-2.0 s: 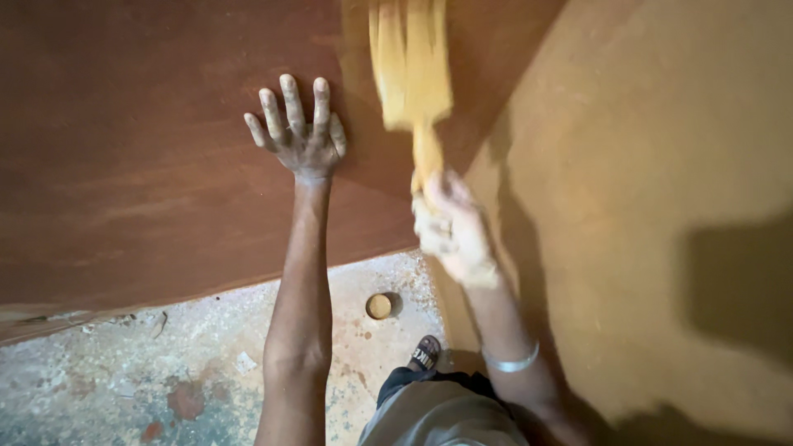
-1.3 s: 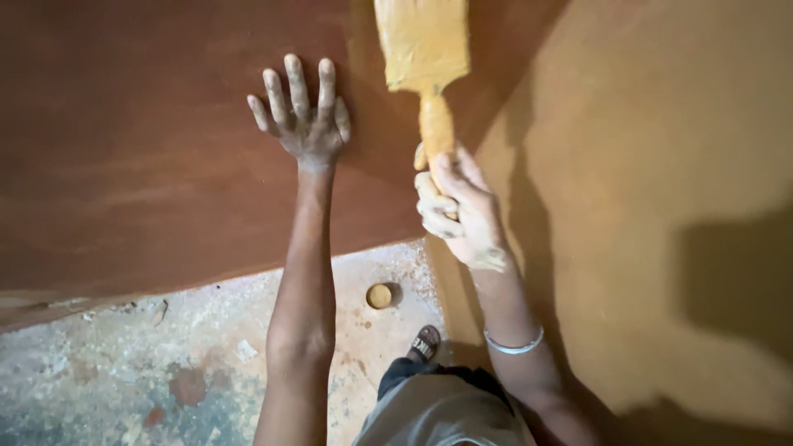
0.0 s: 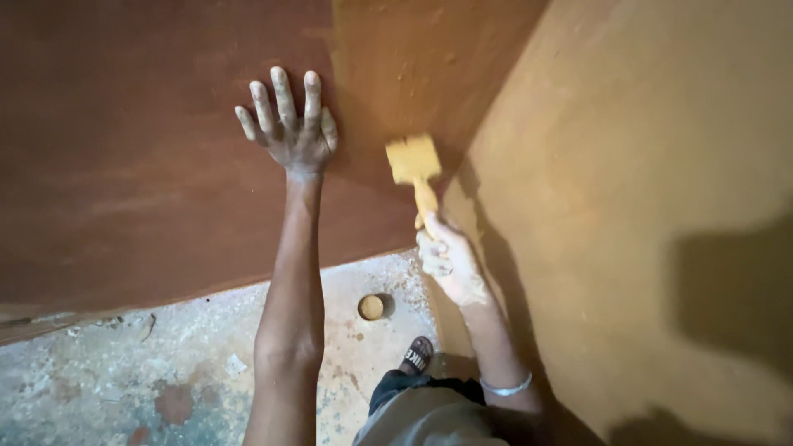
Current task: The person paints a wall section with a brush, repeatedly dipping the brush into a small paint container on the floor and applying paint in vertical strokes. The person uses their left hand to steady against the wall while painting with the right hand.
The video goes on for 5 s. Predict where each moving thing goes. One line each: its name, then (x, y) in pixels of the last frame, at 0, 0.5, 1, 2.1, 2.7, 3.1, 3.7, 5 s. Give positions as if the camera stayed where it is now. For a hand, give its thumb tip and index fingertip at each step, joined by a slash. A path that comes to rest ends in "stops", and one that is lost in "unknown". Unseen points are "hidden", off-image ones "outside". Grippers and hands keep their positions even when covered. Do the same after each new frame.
wide paintbrush coated in yellow paint: (418, 173) (393, 172) (407, 89) (393, 111) (407, 88) (388, 212) (404, 145) (412, 72)
right hand: (431, 214)/(423, 225) (404, 218)/(397, 225) (434, 183)/(410, 190) (410, 178)/(399, 186) (429, 185)/(407, 185) (399, 241)/(394, 251) (420, 196)/(410, 204) (440, 152)/(415, 168)

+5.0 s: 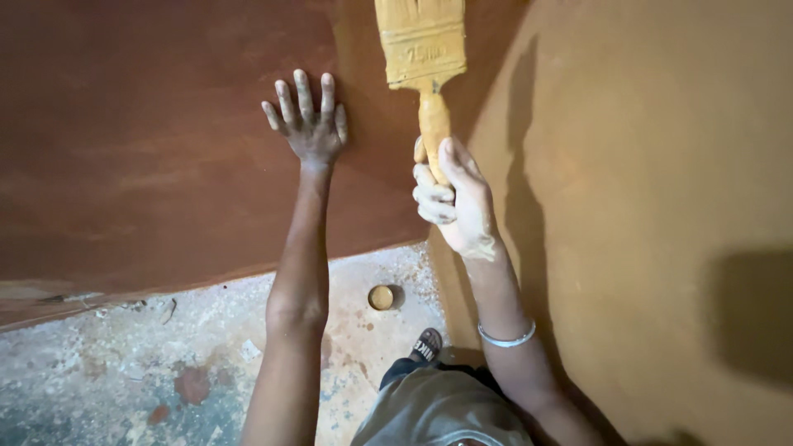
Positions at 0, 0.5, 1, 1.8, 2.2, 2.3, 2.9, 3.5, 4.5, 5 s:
wide paintbrush coated in yellow paint: (426, 69) (400, 162) (409, 150) (423, 162) (449, 86) (463, 51) (388, 261) (392, 287) (383, 292) (390, 311)
left hand: (336, 102)/(326, 74) (341, 103)/(332, 75) (344, 108)/(335, 81) (343, 108)/(334, 79) (342, 108)/(332, 79) (343, 108)/(333, 80) (339, 125)/(340, 98) (348, 314)/(346, 301) (372, 332)/(368, 312) (376, 336)/(375, 316)
right hand: (450, 146)/(426, 161) (410, 202)/(406, 212) (424, 196)/(418, 205) (436, 201)/(428, 214) (472, 160)/(451, 173) (480, 137)/(455, 144) (400, 292)/(395, 293) (408, 311)/(411, 295) (396, 303)/(391, 292) (404, 332)/(394, 312)

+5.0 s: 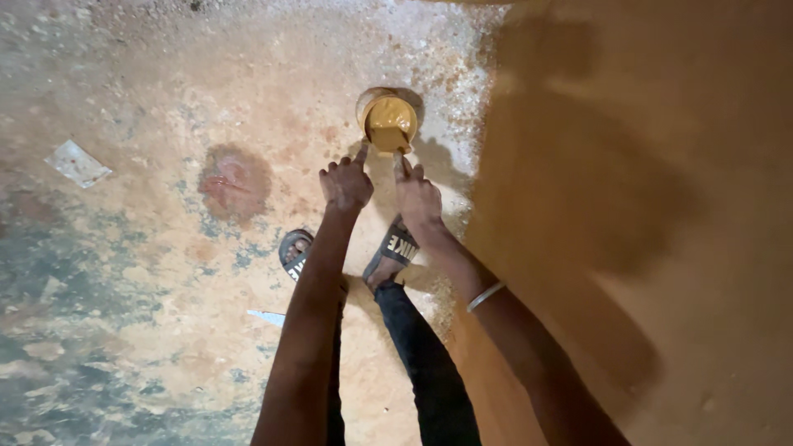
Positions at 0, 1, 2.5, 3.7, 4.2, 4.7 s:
wide paintbrush coated in yellow paint: (395, 145) (403, 172) (399, 160) (415, 183) (403, 179) (406, 168)
left hand: (363, 179)/(362, 144) (358, 187)/(363, 152) (359, 181)/(364, 156) (360, 184)/(363, 166) stops
right hand: (411, 186)/(403, 149) (418, 208)/(419, 181) (419, 191)/(422, 177) (422, 220)/(438, 215) (421, 214)/(438, 200) (417, 201)/(430, 195)

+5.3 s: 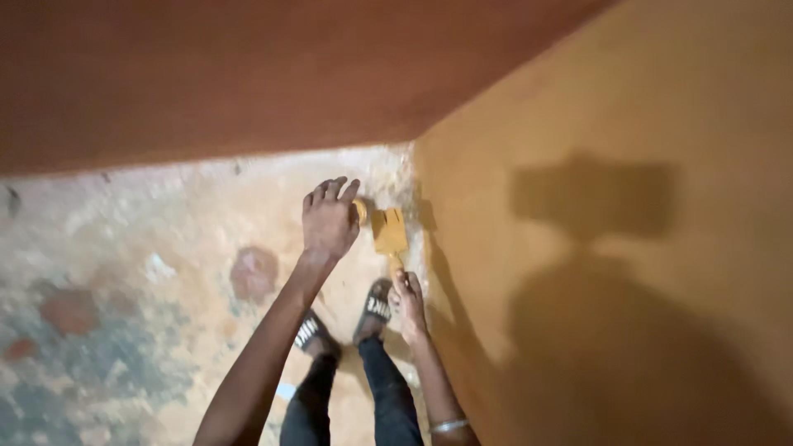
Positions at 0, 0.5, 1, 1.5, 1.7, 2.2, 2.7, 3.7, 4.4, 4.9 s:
wide paintbrush coated in yellow paint: (392, 243) (544, 169) (571, 146) hidden hidden (626, 33) hidden outside hidden outside
left hand: (353, 212)/(356, 182) (485, 9)/outside outside outside outside unknown
right hand: (401, 272)/(401, 286) (561, 248)/(513, 238) (572, 224)/(540, 214) outside unknown

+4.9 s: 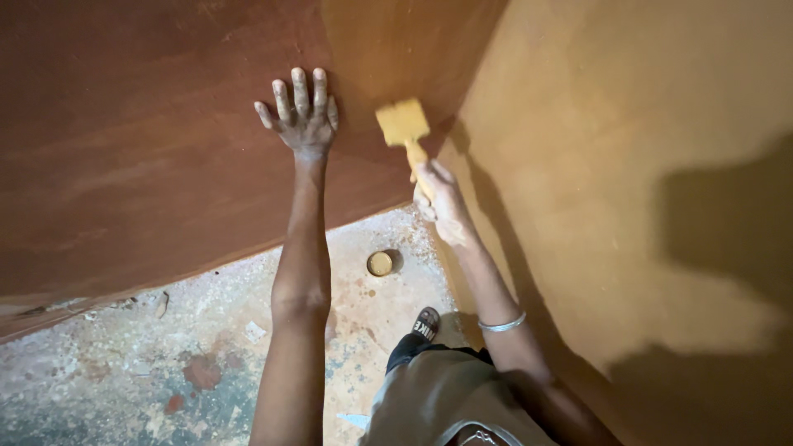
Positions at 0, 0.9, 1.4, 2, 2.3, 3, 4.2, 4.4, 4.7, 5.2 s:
wide paintbrush coated in yellow paint: (408, 135) (387, 112) (390, 121) (415, 8) (402, 128) outside (407, 144) (405, 142) outside (409, 142)
left hand: (329, 93)/(319, 67) (329, 91)/(318, 67) (330, 92)/(320, 68) (329, 91)/(322, 69) (332, 98)/(325, 77) (323, 104)/(299, 47) (358, 103)/(342, 57) (363, 91)/(346, 47) (344, 86)/(323, 37) (328, 39)/outside
right hand: (422, 161)/(415, 178) (406, 156)/(396, 170) (405, 163)/(394, 176) (445, 95)/(420, 91) (420, 172)/(411, 185) (413, 61)/(390, 81) (419, 172)/(415, 190) (416, 161)/(416, 180) (496, 35)/(463, 56) (420, 164)/(416, 180)

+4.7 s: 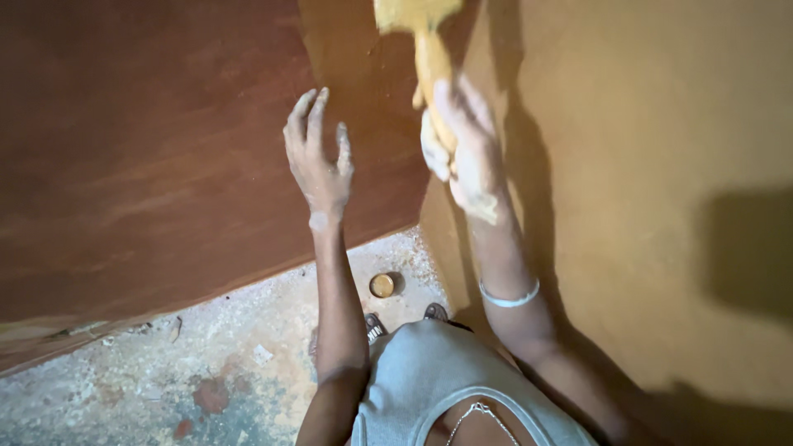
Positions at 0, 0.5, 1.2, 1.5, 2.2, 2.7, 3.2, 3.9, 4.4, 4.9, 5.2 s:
wide paintbrush coated in yellow paint: (424, 27) (398, 172) (378, 20) (381, 162) (407, 31) (440, 15) (437, 61) outside (428, 133) outside (400, 147)
left hand: (340, 128)/(323, 92) (325, 94)/(310, 46) outside outside outside outside outside unknown
right hand: (445, 90)/(425, 105) (409, 189)/(405, 203) (404, 84)/(389, 106) (395, 184)/(390, 201) (430, 89)/(415, 109) (468, 88)/(449, 104) (454, 115)/(438, 132) outside (437, 152)/(431, 171) outside/(425, 3) (412, 163)/(405, 183)

